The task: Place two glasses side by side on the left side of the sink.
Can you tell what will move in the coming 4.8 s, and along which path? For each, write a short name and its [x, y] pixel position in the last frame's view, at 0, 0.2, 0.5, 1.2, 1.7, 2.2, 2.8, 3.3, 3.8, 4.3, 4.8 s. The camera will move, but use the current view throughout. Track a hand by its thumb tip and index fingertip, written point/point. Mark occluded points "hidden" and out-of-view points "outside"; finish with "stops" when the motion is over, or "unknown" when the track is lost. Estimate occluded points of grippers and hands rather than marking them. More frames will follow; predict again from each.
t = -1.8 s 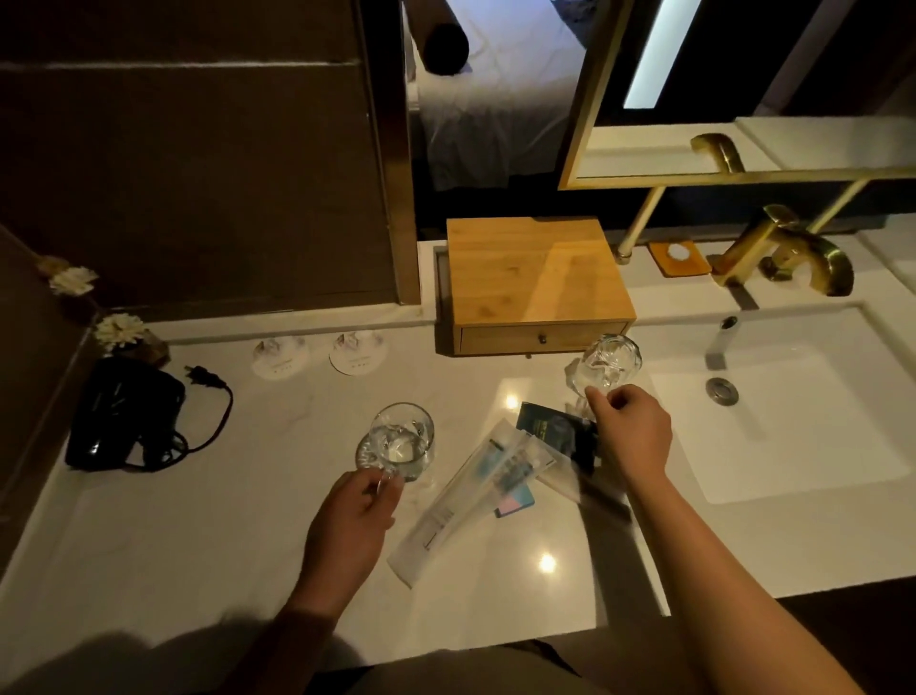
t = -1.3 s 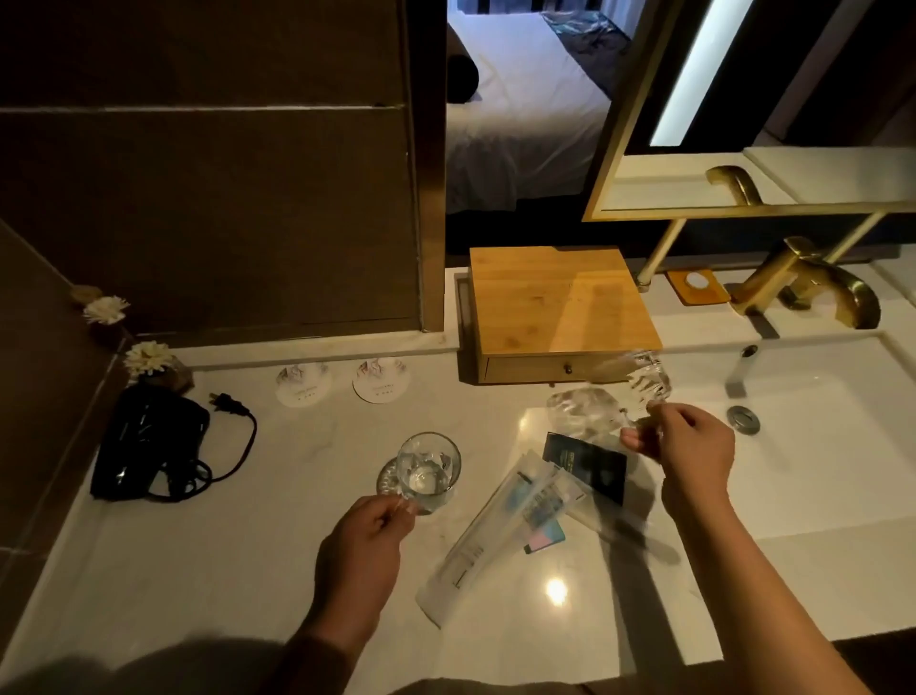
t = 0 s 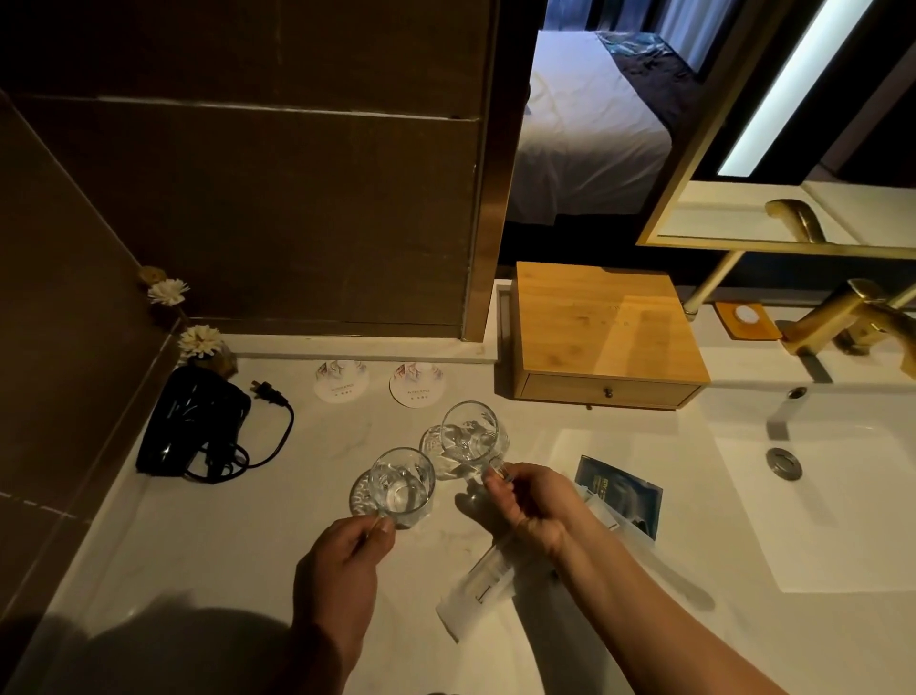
clear glass mug: [401, 487] [401, 487] [401, 487] [401, 487] [402, 485] [363, 456] [326, 363] stops
clear glass mug: [471, 437] [474, 435] [466, 443] [495, 432] [495, 433] [480, 416] [423, 363] stops
left hand: [388, 529]/[389, 522] [391, 529]/[392, 523] [393, 526]/[392, 523] [391, 527]/[394, 522] [390, 527]/[393, 525] [344, 488]/[350, 488] [313, 389]/[316, 387] stops
right hand: [493, 476]/[483, 476] [498, 473]/[484, 476] [496, 479]/[482, 480] [514, 474]/[496, 471] [506, 471]/[515, 472] [490, 452]/[489, 456] [430, 390]/[433, 399] [426, 389]/[429, 395] [423, 392]/[426, 396] [413, 393]/[415, 401] [406, 393]/[408, 404]

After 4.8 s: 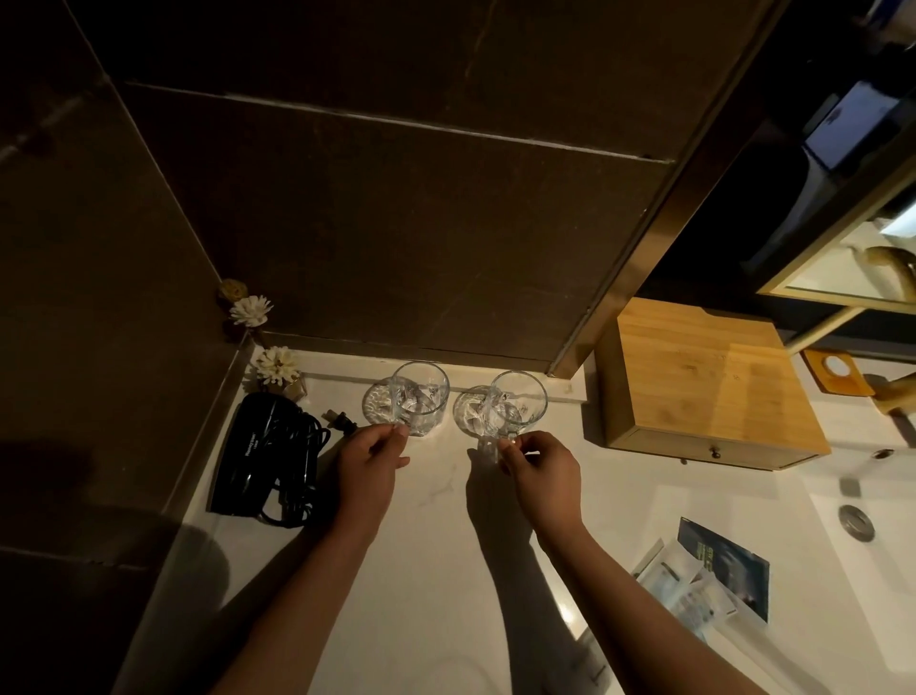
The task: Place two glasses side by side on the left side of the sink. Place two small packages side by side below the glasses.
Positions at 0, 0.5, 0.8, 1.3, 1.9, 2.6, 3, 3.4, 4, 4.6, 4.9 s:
small blue and pink box: hidden hidden [698, 640] [698, 640] [698, 640] [698, 640] [698, 640] [698, 640] [676, 615] [654, 568] [637, 572]
small dark sachet: [726, 567] [726, 567] [726, 567] [726, 567] [726, 567] [726, 567] [726, 567] [723, 565] [732, 560] [760, 547] [697, 522]
long translucent toothbrush package: [644, 596] [644, 596] [644, 596] [644, 596] [644, 596] [644, 596] [644, 596] [646, 640] [526, 661] stops
long translucent toothbrush package: hidden hidden [673, 627] [673, 627] [673, 627] [673, 627] [654, 620] [639, 615] [563, 639] stops
long translucent comb package: [759, 649] [759, 649] [759, 649] [759, 649] [759, 649] [759, 649] [721, 607] [714, 605] [721, 604] [733, 608] [734, 617]
left hand: [401, 428]/[404, 422] [401, 429]/[399, 420] [405, 429]/[407, 423] [413, 429]/[410, 420] [423, 432]/[422, 426] [428, 482]/[418, 460] [627, 635]/[603, 572] [653, 654]/[648, 600] [673, 615]/[648, 551] [663, 574]/[645, 550] [619, 569]/[591, 527]
right hand: [505, 440]/[505, 453] [502, 436]/[506, 449] [510, 502]/[532, 482] [506, 509]/[534, 482] [507, 509]/[536, 480] [520, 510]/[535, 490] [754, 608]/[751, 582] [756, 599]/[772, 558] [762, 570]/[773, 572] [810, 573]/[803, 583] [746, 542]/[740, 555]

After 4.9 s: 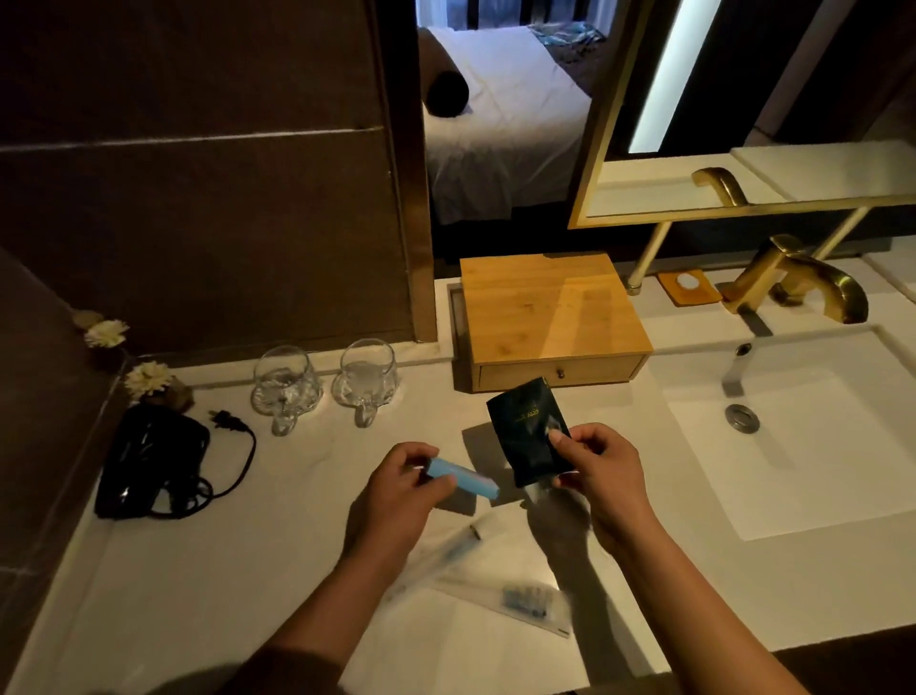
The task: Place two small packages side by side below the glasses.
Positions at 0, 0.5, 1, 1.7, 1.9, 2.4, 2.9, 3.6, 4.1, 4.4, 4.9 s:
small blue and pink box: [462, 479] [338, 490] [301, 492] [300, 487] [297, 483] [294, 475] [294, 472] stops
small dark sachet: [530, 431] [412, 450] [399, 464] [387, 467] [383, 461] [388, 455] [382, 456] [383, 463] [363, 482] [359, 482] [371, 456]
left hand: [451, 481]/[436, 455] [330, 501]/[317, 463] [325, 510]/[292, 472] [321, 517]/[308, 467] [316, 511]/[306, 459] [312, 510]/[305, 465] [310, 513]/[302, 483] [311, 511]/[303, 483] [309, 515]/[291, 482] [314, 514]/[301, 479] [307, 506]/[299, 477]
right hand: [555, 434]/[558, 448] [435, 446]/[442, 447] [402, 490]/[417, 454] [390, 501]/[394, 471] [382, 492]/[389, 458] [386, 467]/[415, 446] [376, 459]/[411, 455] [403, 454]/[406, 468] [396, 473]/[404, 460] [361, 513]/[372, 471] [369, 485]/[378, 460]

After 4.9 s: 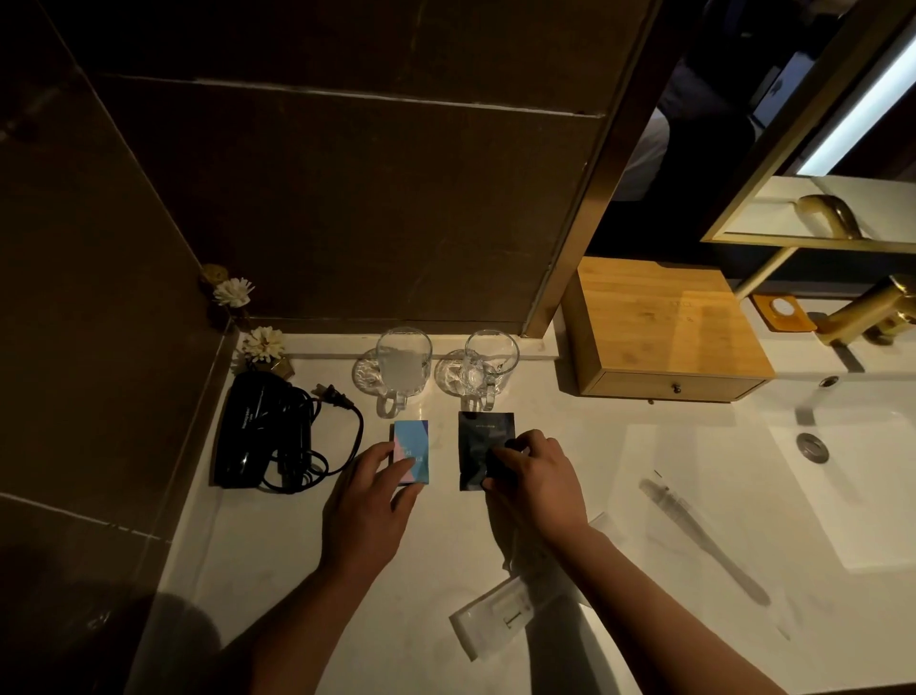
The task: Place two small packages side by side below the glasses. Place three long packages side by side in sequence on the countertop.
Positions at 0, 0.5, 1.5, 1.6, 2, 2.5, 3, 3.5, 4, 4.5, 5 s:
long translucent toothbrush package: [522, 595] [522, 595] [522, 595] [522, 595] [522, 595] [522, 595] [522, 595] [529, 581] [492, 579] [448, 615] [445, 609]
long translucent toothbrush package: [561, 569] [561, 569] [561, 569] [561, 569] [561, 569] [561, 569] [561, 569] [601, 591] [661, 590] [638, 602] [609, 586]
left hand: [415, 493]/[408, 463] [414, 494]/[409, 464] [413, 494]/[408, 462] [414, 493]/[409, 459] [417, 494]/[409, 459] [417, 493]/[407, 456] [420, 527]/[415, 502] [526, 609]/[531, 572] [465, 617]/[480, 582] [461, 647]/[437, 593] [461, 637]/[460, 591]
right hand: [488, 480]/[492, 455] [485, 482]/[489, 451] [488, 478]/[488, 446] [488, 475]/[488, 445] [489, 475]/[491, 445] [491, 472]/[491, 443] [578, 499]/[577, 476] [611, 619]/[624, 580] [676, 599]/[691, 611] [646, 593]/[651, 583] [624, 589]/[628, 592]

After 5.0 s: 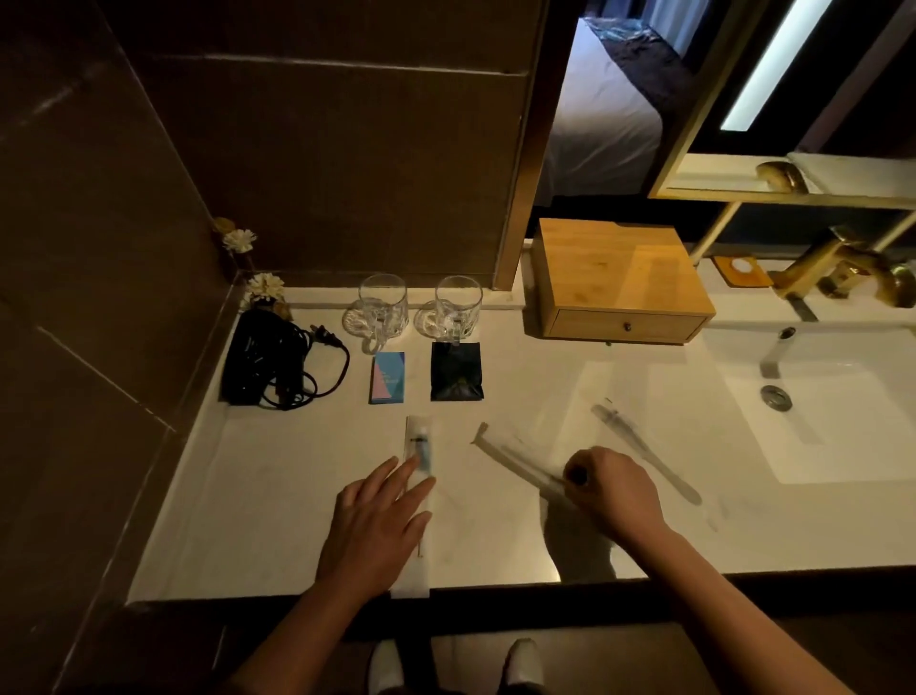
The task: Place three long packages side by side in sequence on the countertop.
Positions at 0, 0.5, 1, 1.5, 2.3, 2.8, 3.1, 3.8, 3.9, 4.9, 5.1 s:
long translucent toothbrush package: [415, 506] [416, 508] [413, 509] [398, 506] [373, 500] [370, 496] stops
long translucent toothbrush package: [551, 477] [552, 524] [538, 519] [491, 509] [443, 494] [427, 490] stops
left hand: [424, 519]/[427, 490] [420, 516]/[422, 490] [417, 515]/[416, 486] [401, 512]/[397, 486] [392, 501]/[388, 457] [371, 488]/[379, 449] [371, 490]/[380, 454] [381, 491]/[382, 456] [382, 490]/[382, 454] [354, 460]/[357, 438] [356, 461]/[356, 439]
right hand: [563, 479]/[568, 483] [573, 493]/[571, 485] [530, 486]/[527, 486] [482, 475]/[479, 478] [434, 462]/[442, 452] [425, 456]/[439, 440] [425, 456]/[432, 427] [428, 457]/[437, 428] [427, 456]/[440, 428] [642, 450]/[651, 452] [626, 457]/[637, 468]

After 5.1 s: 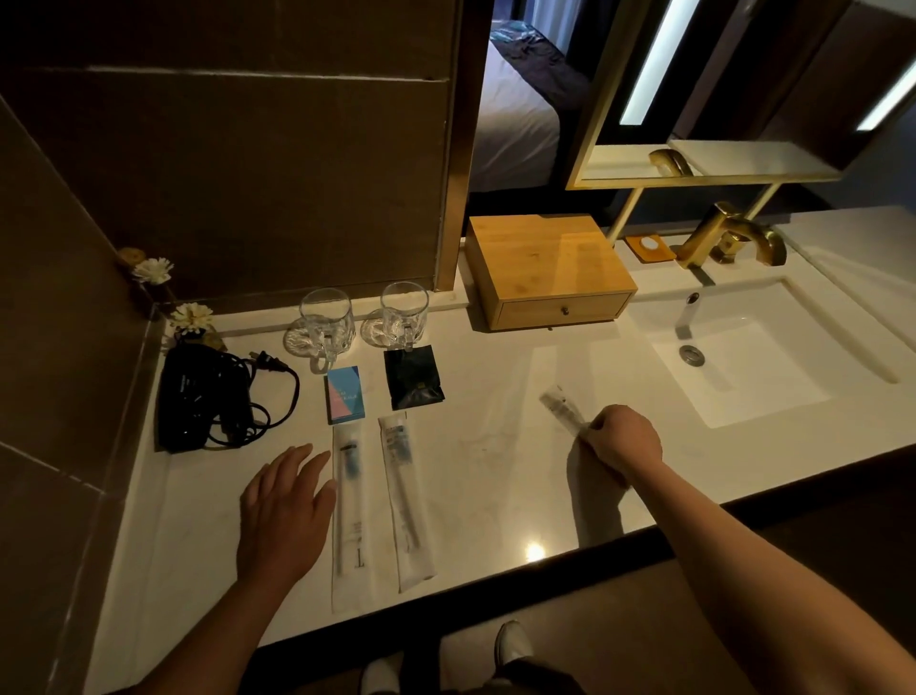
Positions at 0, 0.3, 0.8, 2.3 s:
long translucent comb package: [591, 434] [524, 467] [485, 486] [466, 487]
right hand: [585, 431]/[595, 438] [527, 449]/[533, 459] [484, 451]/[490, 446] [464, 447]/[469, 444]

